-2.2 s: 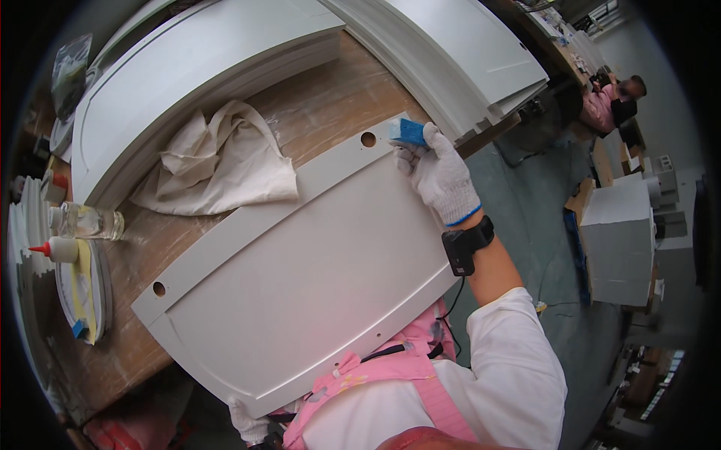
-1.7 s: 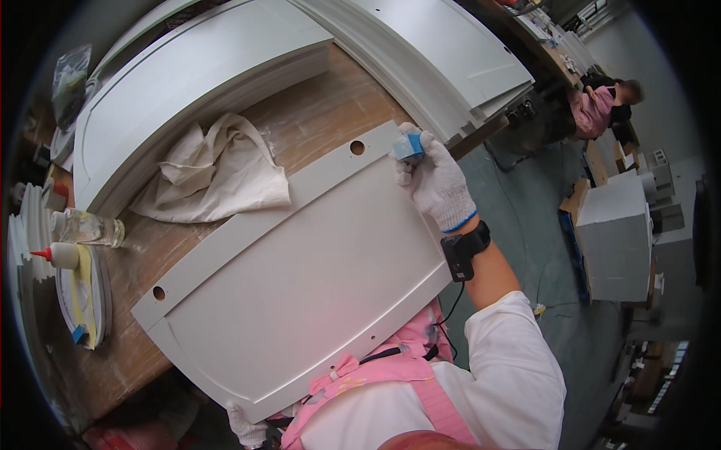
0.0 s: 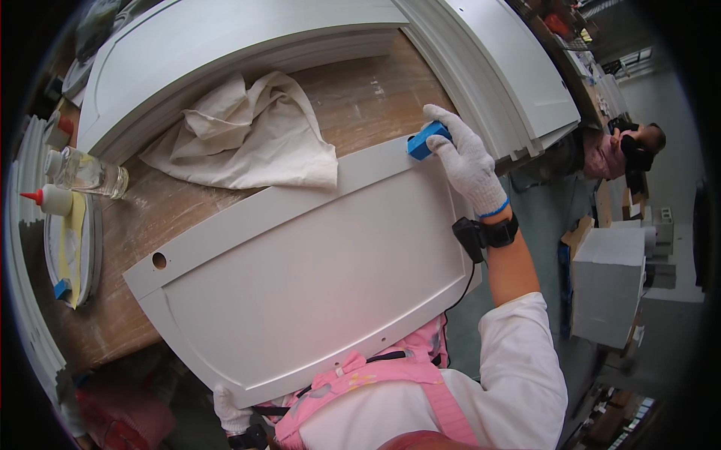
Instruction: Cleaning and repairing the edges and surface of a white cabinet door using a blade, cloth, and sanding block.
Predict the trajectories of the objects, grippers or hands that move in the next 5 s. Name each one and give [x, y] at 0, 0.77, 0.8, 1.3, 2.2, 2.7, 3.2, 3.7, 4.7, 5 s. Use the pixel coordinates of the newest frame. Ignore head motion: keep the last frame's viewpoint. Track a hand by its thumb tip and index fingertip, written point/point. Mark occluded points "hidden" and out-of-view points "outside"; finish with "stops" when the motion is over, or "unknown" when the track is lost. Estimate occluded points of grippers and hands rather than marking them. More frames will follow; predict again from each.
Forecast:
white cabinet door: [310, 270] [311, 270] [310, 270] [312, 269] [311, 270] [309, 269] [307, 269] [307, 267] [309, 247] [308, 242]
blue sanding block: [428, 141] [426, 139] [426, 139] [428, 138] [427, 142] [426, 143] [425, 139] [428, 143] [457, 169] [471, 172]
left hand: [217, 388]/[223, 373] [218, 388]/[224, 373] [217, 388]/[224, 373] [216, 387]/[222, 371] [216, 387]/[223, 373] [217, 387]/[224, 375] [214, 386]/[221, 370] [211, 387]/[220, 370] [224, 364]/[246, 361] [217, 344]/[236, 335]
right hand: [433, 136]/[429, 111] [430, 137]/[425, 109] [430, 137]/[425, 110] [433, 134]/[425, 106] [433, 137]/[422, 111] [432, 137]/[421, 111] [433, 133]/[421, 108] [434, 139]/[423, 112] [468, 163]/[457, 140] [492, 168]/[471, 147]

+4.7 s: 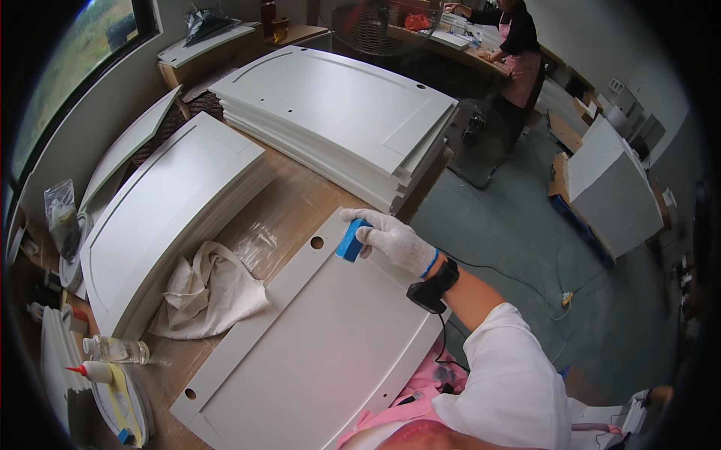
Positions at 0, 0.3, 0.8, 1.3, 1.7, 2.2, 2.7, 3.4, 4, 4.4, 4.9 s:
white cabinet door: [310, 349] [306, 345] [313, 350] [299, 357] [316, 359] [300, 359] [306, 355] [327, 343] [309, 338] [309, 341] [309, 344]
blue sanding block: [354, 240] [363, 236] [366, 239] [340, 227] [337, 207] [337, 206] [387, 216] [460, 268] [463, 267] [453, 279] [453, 280]
left hand: outside [267, 448]/[283, 439] outside/[273, 449] outside outside outside outside outside outside unknown
right hand: [356, 231]/[343, 217] [373, 222]/[356, 215] [378, 224]/[363, 217] [342, 229]/[334, 202] [339, 202]/[337, 188] [345, 199]/[333, 197] [401, 202]/[379, 213] [473, 259]/[455, 264] [473, 257]/[463, 249] [451, 281]/[455, 256] [449, 284]/[453, 259]

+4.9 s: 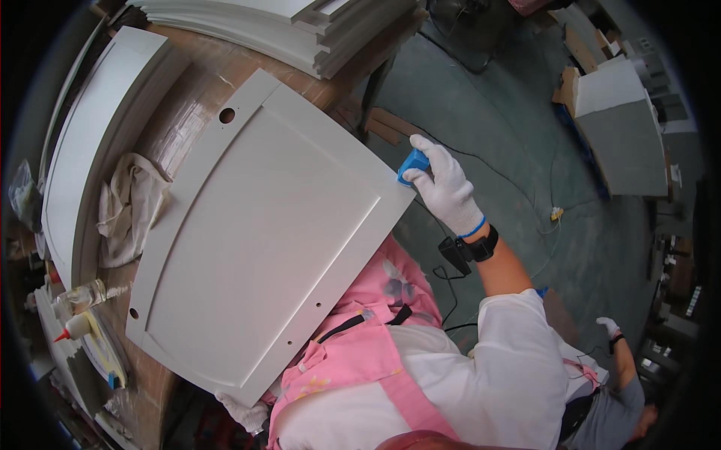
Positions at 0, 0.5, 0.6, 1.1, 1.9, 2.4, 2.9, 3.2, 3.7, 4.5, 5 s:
blue sanding block: [413, 168] [410, 164] [412, 168] [438, 182] [437, 188] [440, 170] [447, 171] [448, 173] [434, 187] [438, 186] [431, 215]
left hand: [216, 395]/[222, 380] [217, 396]/[223, 375] [217, 396]/[223, 375] [214, 394]/[219, 375] [211, 392]/[216, 372] [212, 386]/[217, 365] [216, 373]/[221, 351] [218, 381]/[222, 358] [215, 389]/[218, 373] stops
right hand: [409, 172]/[415, 139] [408, 168]/[416, 134] [408, 172]/[413, 138] [435, 184]/[448, 161] [437, 186]/[454, 168] [458, 166]/[451, 167] [467, 161]/[459, 156] [463, 164]/[459, 153] [439, 186]/[441, 169] [432, 192]/[442, 168] [451, 200]/[428, 196]

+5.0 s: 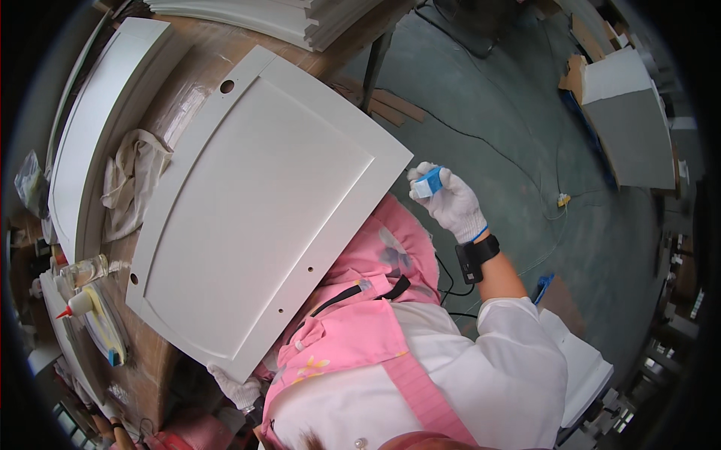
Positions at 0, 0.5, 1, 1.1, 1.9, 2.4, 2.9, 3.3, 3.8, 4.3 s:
white cabinet door: [260, 206] [240, 240] [212, 214] [212, 214] [237, 190] [236, 192] [238, 191] [237, 192] [239, 192] [233, 195]
blue sanding block: [427, 183] [411, 201] [360, 151] [356, 155] [349, 176] [348, 174] [325, 206] [405, 108] [393, 115] [331, 183]
left hand: [211, 368]/[215, 353] [230, 381]/[231, 362] [208, 352]/[205, 340] [206, 351]/[201, 340] [198, 350]/[193, 339] [191, 351]/[192, 340] stops
right hand: [447, 167]/[424, 164] [422, 181]/[398, 181] [374, 131]/[351, 135] [374, 138]/[353, 137] [343, 189]/[352, 168] [338, 193]/[343, 168] [330, 210]/[329, 188] [393, 115]/[412, 97] [383, 123]/[400, 105] [328, 197]/[325, 177]

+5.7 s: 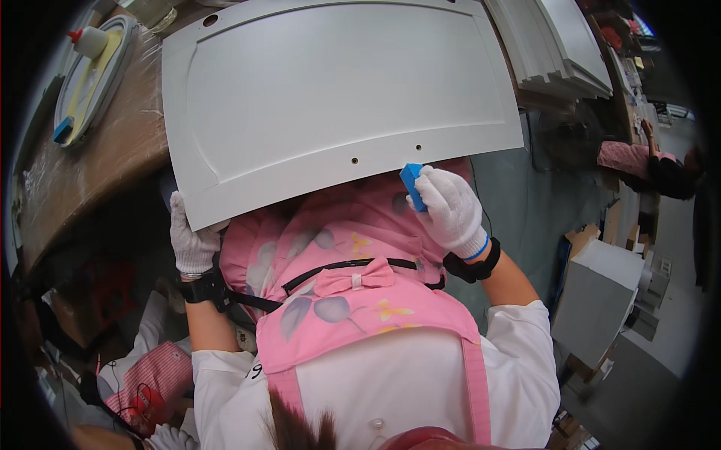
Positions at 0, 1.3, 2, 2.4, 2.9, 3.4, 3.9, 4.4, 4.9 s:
white cabinet door: [336, 90] [290, 97] [254, 100] [275, 90] [278, 90] [274, 98] [251, 111] [264, 100] [315, 85]
blue sanding block: [415, 186] [226, 218] [288, 95] [292, 131] [306, 150] [254, 221] [230, 227] [208, 219] [271, 201]
left hand: [173, 198]/[192, 180] [196, 193]/[214, 187] [221, 183]/[163, 157] [169, 208]/[189, 205] [175, 211]/[224, 189] [169, 214]/[229, 186] [165, 218]/[233, 184] [163, 219]/[232, 186] [161, 221]/[227, 191]
right hand: [414, 195]/[418, 177] [257, 241]/[227, 234] [282, 98]/[296, 68] [302, 109]/[285, 120] [301, 142]/[304, 112] [276, 226]/[237, 217] [255, 237]/[220, 224] [239, 250]/[205, 239] [287, 227]/[268, 222]

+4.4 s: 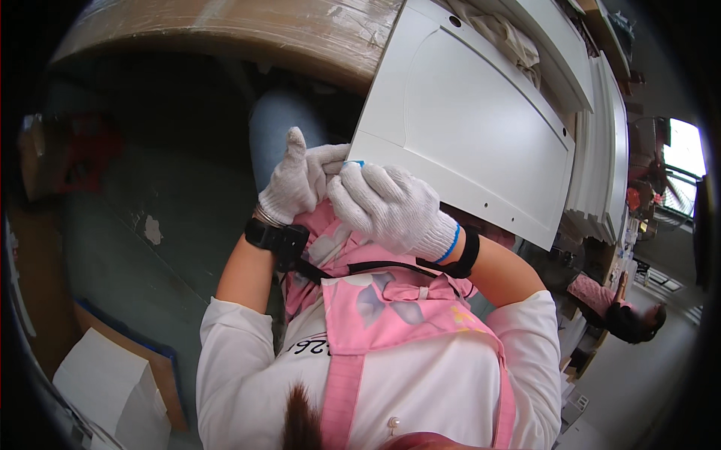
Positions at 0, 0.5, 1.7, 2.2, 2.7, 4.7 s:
white cabinet door: [471, 121] [483, 134] [485, 152] [496, 142] [492, 132] [476, 112]
blue sanding block: [355, 166] [425, 194] [475, 210] [459, 206] [487, 155] [432, 125]
left hand: [285, 127]/[359, 150] [271, 127]/[346, 150] [272, 123]/[313, 128] [298, 129]/[340, 139] [303, 134]/[343, 140] [339, 136]/[367, 139]
right hand: [361, 214]/[341, 183] [418, 222]/[419, 209] [488, 212]/[474, 199] [480, 198]/[452, 185] [506, 146]/[484, 133] [441, 129]/[435, 107]

